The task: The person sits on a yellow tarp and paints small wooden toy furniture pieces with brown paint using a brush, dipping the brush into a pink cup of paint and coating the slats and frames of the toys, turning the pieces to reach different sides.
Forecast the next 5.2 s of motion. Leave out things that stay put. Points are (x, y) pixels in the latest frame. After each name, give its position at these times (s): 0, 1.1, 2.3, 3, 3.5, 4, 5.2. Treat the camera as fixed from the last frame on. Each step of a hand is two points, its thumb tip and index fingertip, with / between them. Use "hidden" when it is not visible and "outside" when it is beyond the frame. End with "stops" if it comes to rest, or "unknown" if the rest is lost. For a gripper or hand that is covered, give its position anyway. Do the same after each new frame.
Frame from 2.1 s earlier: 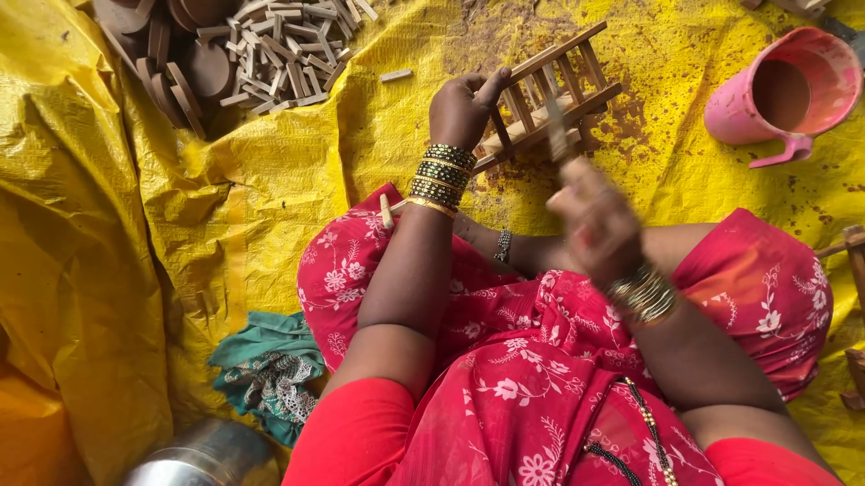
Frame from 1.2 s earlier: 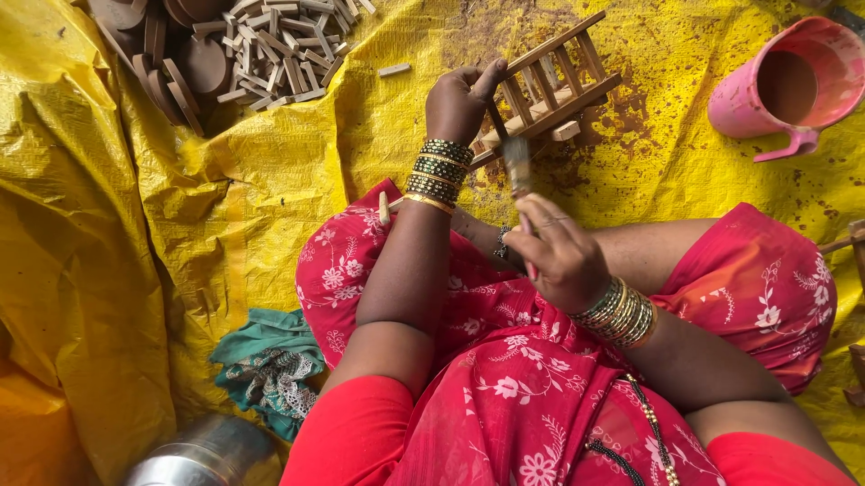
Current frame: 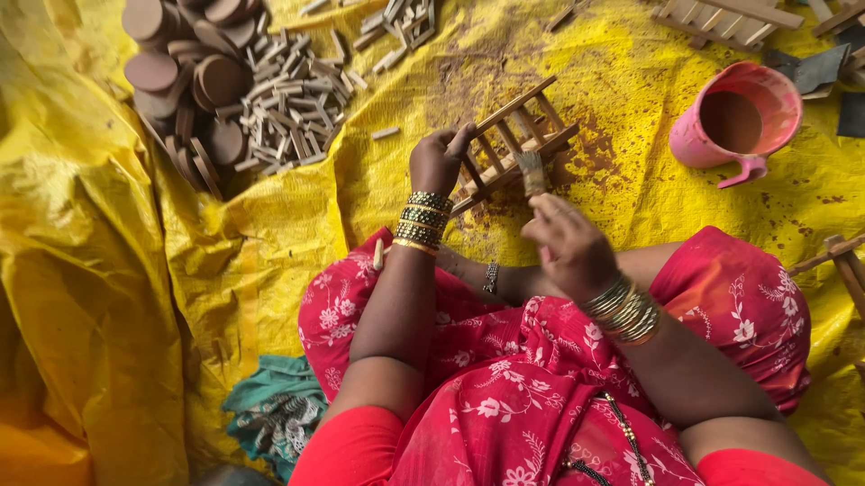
slatted wooden toy cart: (508, 146) (522, 170) (502, 160) (499, 154) (506, 165) (504, 147) (500, 155)
red-handled paintbrush: (538, 198) (704, 124) (740, 105) (743, 112) (734, 115) (760, 116) (857, 134)
left hand: (473, 128)/(465, 149) (500, 138)/(489, 87) (486, 105)/(481, 57) (454, 158)/(443, 147) (457, 160)/(456, 142) (463, 143)/(462, 125) (464, 152)/(471, 137)
right hand: (544, 240)/(526, 230) (715, 129)/(729, 125) (720, 109)/(723, 102) (732, 120)/(735, 115) (717, 116)/(722, 109) (749, 115)/(757, 106) outside

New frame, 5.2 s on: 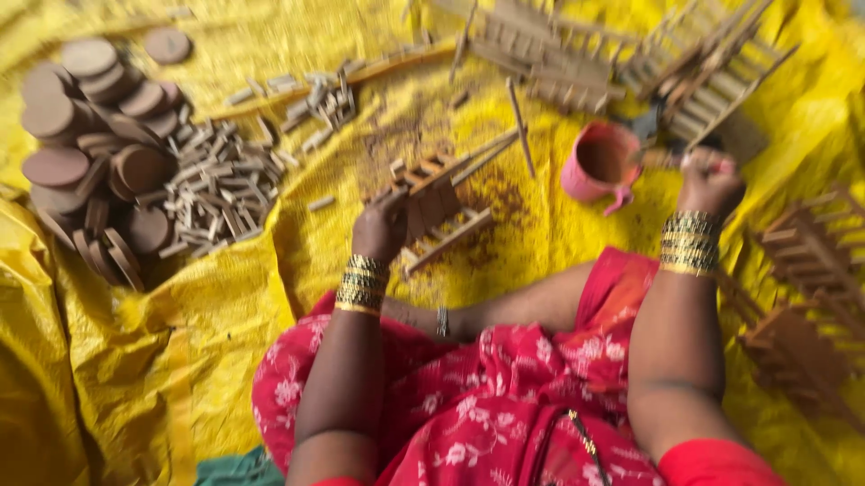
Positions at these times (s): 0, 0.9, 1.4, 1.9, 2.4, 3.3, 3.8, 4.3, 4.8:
slatted wooden toy cart: (434, 207) (422, 208) (426, 209) (424, 210) (427, 206) (444, 222) (444, 224) (438, 224) (435, 225)
red-handled paintbrush: (680, 161) (679, 168) (668, 189) (650, 168) (563, 177) (457, 202) (467, 196) (462, 190) (461, 191)
left hand: (402, 207)/(407, 194) (394, 218)/(402, 191) (391, 214)/(402, 188) (395, 219)/(406, 192) (401, 205)/(397, 189) (404, 210)/(396, 200) (407, 222)/(400, 210) (394, 232)/(386, 216) (392, 227)/(389, 219)
right hand: (686, 147)/(696, 149) (674, 180)/(675, 176) (673, 203)/(675, 198) (679, 168)/(687, 166) (589, 174)/(593, 174) (449, 205)/(458, 202) (483, 193)/(489, 189) (474, 187)/(480, 185) (475, 188)/(485, 186)

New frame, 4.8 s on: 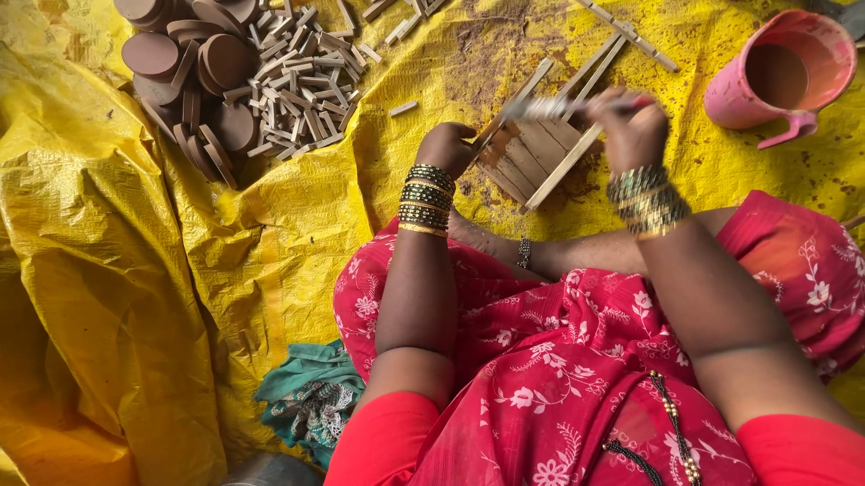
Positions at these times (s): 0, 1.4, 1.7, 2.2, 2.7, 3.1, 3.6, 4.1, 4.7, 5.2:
slatted wooden toy cart: (535, 149) (524, 149) (524, 149) (527, 147) (528, 146) (526, 145) (523, 146) (520, 147) (533, 145) (549, 135)
red-handled paintbrush: (574, 107) (559, 113) (568, 116) (594, 84) (589, 90) (574, 116) (568, 118) (556, 117) (565, 136) (548, 148)
left hand: (481, 145)/(479, 134) (444, 86)/(450, 107) (442, 88)/(447, 107) (476, 127)/(466, 126) (471, 124)/(459, 119) (470, 127)/(459, 121) (467, 125)/(455, 121) (463, 127)/(453, 122) (480, 138)/(472, 133) (487, 136)/(485, 135)
right hand: (594, 105)/(608, 103) (573, 110)/(583, 109) (586, 110)/(594, 106) (615, 77)/(624, 76) (607, 83)/(614, 82) (568, 115)/(576, 121) (559, 126)/(549, 121) (556, 138)/(538, 129) (572, 132)/(577, 129) (541, 155)/(553, 151)

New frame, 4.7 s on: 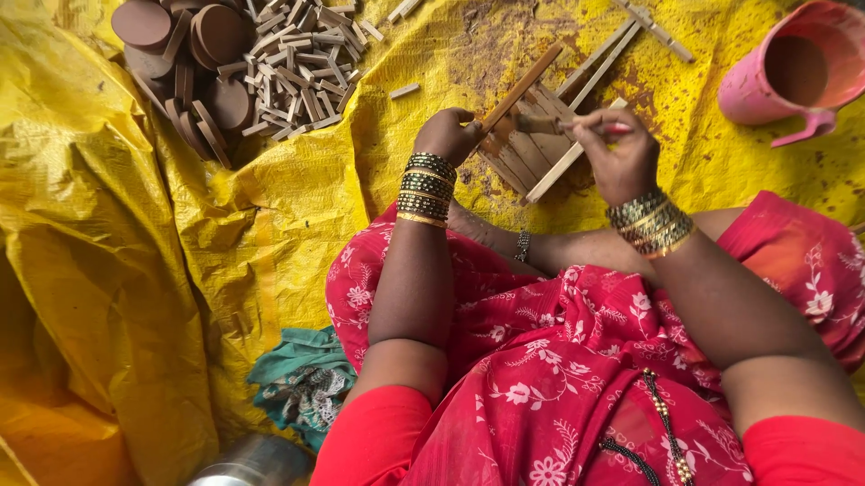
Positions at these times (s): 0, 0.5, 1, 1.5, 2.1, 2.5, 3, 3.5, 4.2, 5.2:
slatted wooden toy cart: (537, 135) (553, 126) (556, 128) (551, 132) (550, 133) (544, 133) stops
red-handled paintbrush: (570, 127) (551, 139) (547, 150) (551, 125) (556, 139) (540, 153) (529, 167) (517, 177) (517, 173) (533, 167)
left hand: (482, 125)/(474, 120) (489, 124)/(488, 122) (491, 125)/(490, 123) (490, 127)/(489, 126) (489, 128)/(487, 127) (491, 127)/(491, 129) stops
right hand: (577, 124)/(583, 120) (544, 146)/(557, 143) (537, 156)/(545, 154) (552, 123)/(560, 122) (560, 139)/(571, 136) (535, 161)/(540, 158) (523, 171)/(531, 165) (513, 183)/(522, 175) (513, 181)/(523, 177) (529, 180)/(530, 177)

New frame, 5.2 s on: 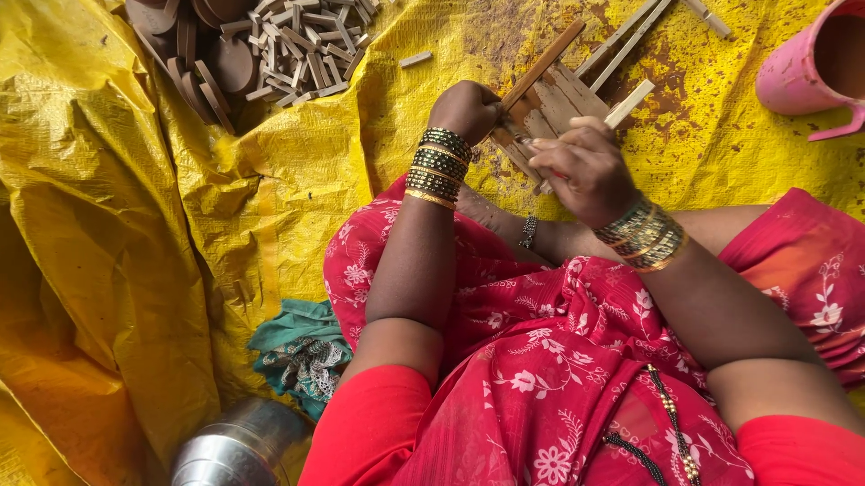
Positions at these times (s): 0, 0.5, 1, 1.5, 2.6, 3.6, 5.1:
red-handled paintbrush: (543, 151) (541, 137) (572, 112) (578, 107) (603, 81) (609, 68) (585, 97)
right hand: (538, 165)/(539, 162) (538, 143)/(548, 134) (567, 114)/(581, 114) (574, 110)/(586, 107) (604, 72)/(619, 72) (622, 61)/(632, 62) (584, 109)/(591, 107)

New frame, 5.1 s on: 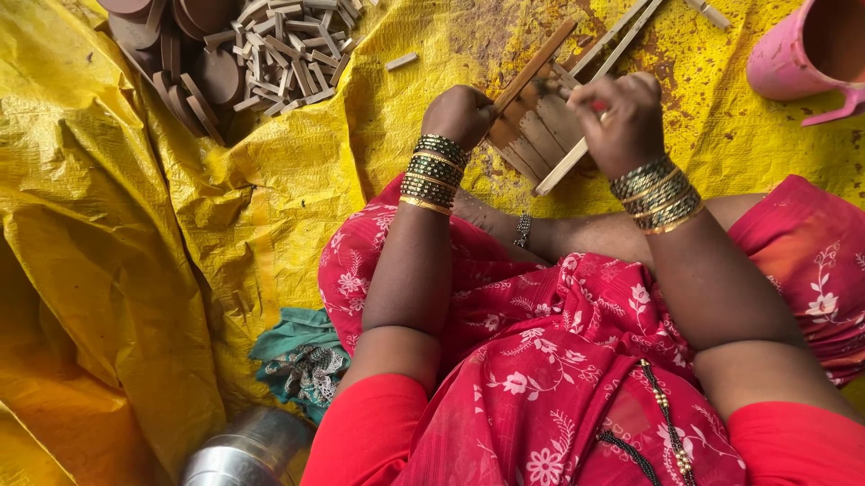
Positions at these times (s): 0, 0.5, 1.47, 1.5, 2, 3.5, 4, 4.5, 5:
red-handled paintbrush: (572, 93) (568, 125) (563, 136) (567, 128) (589, 85) (595, 73) (600, 71) (607, 72) (593, 77)
right hand: (572, 105)/(578, 103) (568, 142)/(568, 144) (583, 149)/(574, 149) (587, 142)/(580, 145) (586, 90)/(599, 91) (601, 61)/(620, 64) (610, 60)/(624, 63) (614, 62)/(625, 71) (596, 72)/(602, 72)

